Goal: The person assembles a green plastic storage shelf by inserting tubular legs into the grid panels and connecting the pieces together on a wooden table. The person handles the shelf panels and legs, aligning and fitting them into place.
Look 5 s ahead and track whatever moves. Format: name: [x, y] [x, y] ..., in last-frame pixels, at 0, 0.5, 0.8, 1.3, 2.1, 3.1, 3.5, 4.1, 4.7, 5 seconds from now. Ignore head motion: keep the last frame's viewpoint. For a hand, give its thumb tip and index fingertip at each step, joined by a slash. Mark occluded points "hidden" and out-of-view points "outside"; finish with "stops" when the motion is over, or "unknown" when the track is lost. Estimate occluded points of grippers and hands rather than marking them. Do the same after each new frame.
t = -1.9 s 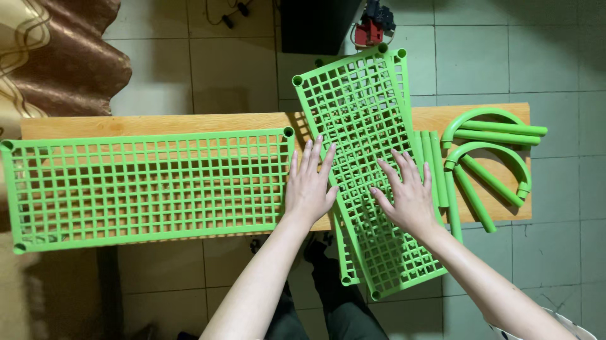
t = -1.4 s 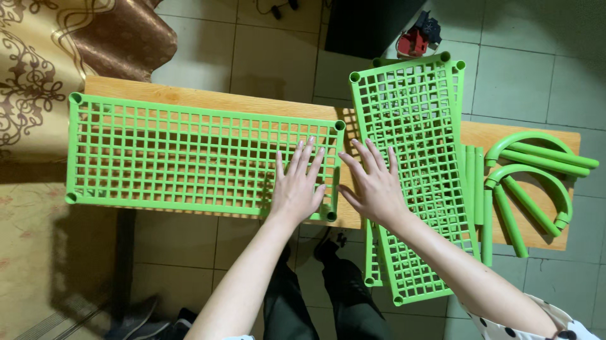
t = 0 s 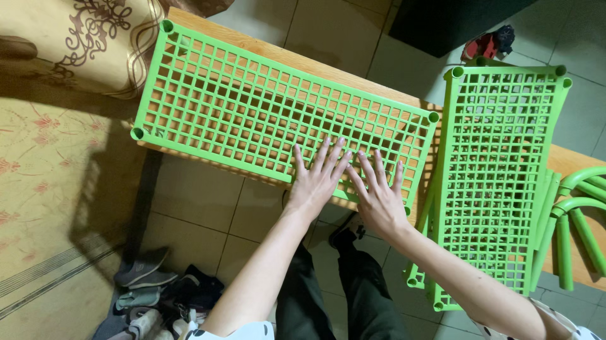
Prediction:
green plastic grid shelf panel: [286, 117] [282, 121] [282, 126] [285, 115] [281, 103] [283, 95] [299, 99] [336, 88] [340, 97] [337, 97]
short green plastic tube leg: hidden hidden hidden hidden hidden [409, 166] [433, 166] [472, 166] [461, 181] [464, 180]
left hand: [326, 178]/[349, 148] [328, 182]/[354, 152] [331, 185]/[358, 154] [346, 171]/[381, 139] [375, 119]/[399, 95] [371, 110]/[378, 94] [384, 155]/[421, 111] [438, 163]/[489, 141] [435, 168]/[488, 145] [430, 167]/[487, 143]
right hand: [364, 200]/[350, 164] [371, 200]/[354, 168] [376, 205]/[357, 169] [385, 199]/[377, 154] [415, 152]/[399, 134] [409, 150]/[420, 106] [445, 173]/[493, 133] [458, 178]/[499, 151] [452, 180]/[497, 156] [461, 177]/[497, 156]

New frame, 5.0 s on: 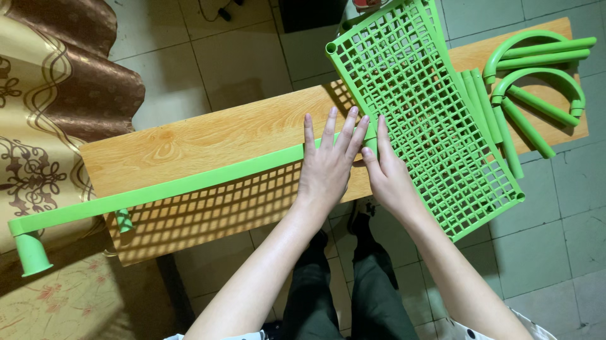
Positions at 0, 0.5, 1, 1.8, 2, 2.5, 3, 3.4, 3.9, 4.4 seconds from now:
short green plastic tube leg: [371, 151] [368, 152] [370, 155] [367, 156] [369, 159] [370, 155] [369, 156] [370, 158] [409, 155] [411, 120]
left hand: [342, 156]/[363, 116] [344, 156]/[363, 117] [364, 162]/[365, 115] [345, 158]/[362, 118] [342, 161]/[362, 118] [343, 159]/[362, 118] [342, 160]/[361, 118] [344, 162]/[362, 117] [348, 169]/[362, 116] [370, 156]/[362, 102]
right hand: [365, 152]/[385, 116] [361, 157]/[382, 119] [365, 149]/[369, 119] [356, 158]/[378, 123] [370, 148]/[372, 123] [366, 157]/[384, 125] [365, 161]/[387, 128] [363, 170]/[381, 137] [401, 160]/[419, 145] [403, 125]/[415, 106]

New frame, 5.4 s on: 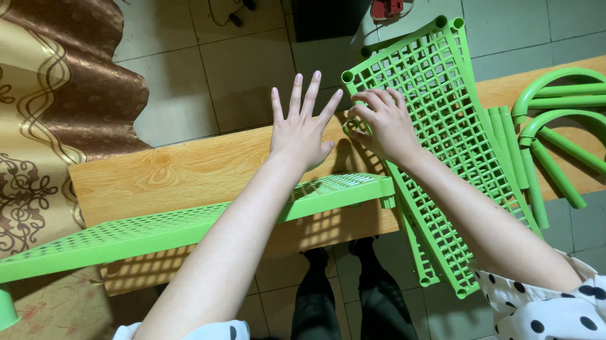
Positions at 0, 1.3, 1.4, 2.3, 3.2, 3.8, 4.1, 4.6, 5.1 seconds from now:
green plastic grid shelf panel: [197, 227] [197, 227] [197, 227] [186, 237] [178, 231] [174, 219] [173, 211] [177, 205] [187, 205]
short green plastic tube leg: hidden [359, 207] [359, 207] [352, 216] [344, 213] [340, 208] [339, 207] [340, 209] [342, 224]
left hand: [330, 145]/[341, 89] [356, 149]/[361, 82] [363, 150]/[372, 81] [342, 226]/[336, 174] [304, 210]/[307, 184] [294, 195]/[308, 162] [288, 177]/[298, 145] [282, 168]/[294, 138] [275, 162]/[288, 134]
right hand: [355, 135]/[354, 116] [363, 128]/[365, 96] [368, 124]/[373, 86] [367, 225]/[371, 181] [362, 206]/[346, 180] [367, 186]/[343, 171] [362, 168]/[338, 155] [355, 158]/[337, 149] [343, 156]/[328, 146]

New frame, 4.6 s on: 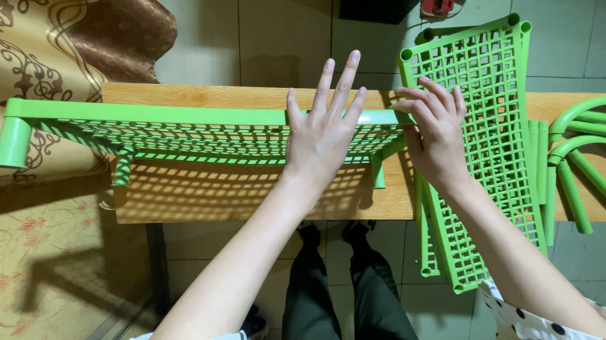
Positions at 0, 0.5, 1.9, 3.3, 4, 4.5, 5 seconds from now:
green plastic grid shelf panel: [223, 134] [228, 139] [235, 161] [253, 157] [249, 148] stops
short green plastic tube leg: [378, 174] [374, 190] [373, 212] [379, 201] [377, 185] stops
left hand: [336, 118]/[358, 89] [328, 113]/[348, 87] [305, 114]/[317, 100] [354, 211]/[363, 175] [352, 195]/[362, 168] stops
right hand: [409, 123]/[397, 108] [395, 121]/[385, 106] [353, 111]/[360, 115] [378, 215]/[387, 187] [379, 195]/[387, 185] [375, 190]/[390, 181] [372, 196]/[382, 167]

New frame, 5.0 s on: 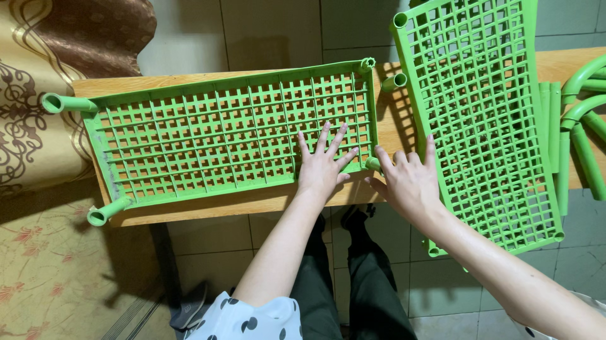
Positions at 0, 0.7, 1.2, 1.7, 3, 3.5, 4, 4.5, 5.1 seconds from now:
green plastic grid shelf panel: [237, 137] [236, 136] [237, 136] [236, 135] [235, 136] [234, 136] [221, 137] [197, 140] [206, 130]
short green plastic tube leg: [375, 164] [376, 164] [375, 164] [382, 160] [396, 106] [397, 106] [384, 107] [371, 108] [371, 108]
left hand: [350, 178]/[359, 148] [351, 178]/[360, 148] [351, 178]/[359, 148] [351, 178]/[359, 148] [351, 178]/[359, 148] [351, 178]/[360, 148] [338, 174]/[344, 140] [281, 176]/[269, 142] [257, 185]/[231, 161]
right hand: [371, 178]/[380, 146] [377, 172]/[385, 156] [391, 175]/[380, 161] [387, 171]/[395, 155] [391, 114]/[402, 96] [392, 113]/[406, 96] [368, 137]/[362, 122] [319, 160]/[308, 150] [276, 148]/[252, 133]

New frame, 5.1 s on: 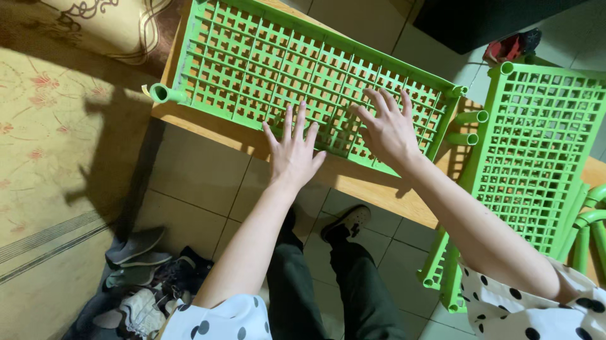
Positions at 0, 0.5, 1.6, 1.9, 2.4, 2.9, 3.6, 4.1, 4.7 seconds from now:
green plastic grid shelf panel: [311, 83] [306, 85] [312, 110] [340, 126] [369, 142] [368, 158] [366, 170] [368, 174] [367, 175]
left hand: [323, 154]/[313, 122] [309, 156]/[304, 130] [299, 156]/[299, 151] [302, 162]/[304, 162] [328, 163]/[327, 159] [331, 179]/[340, 160] [381, 145]/[406, 100] [391, 126]/[430, 76] [383, 108]/[421, 75]
right hand: [363, 130]/[353, 106] [345, 124]/[334, 97] [350, 119]/[343, 99] [358, 134]/[358, 123] [383, 158]/[383, 151] [384, 167]/[382, 158] [399, 151]/[402, 139] [452, 86]/[472, 52] [455, 82]/[462, 64]

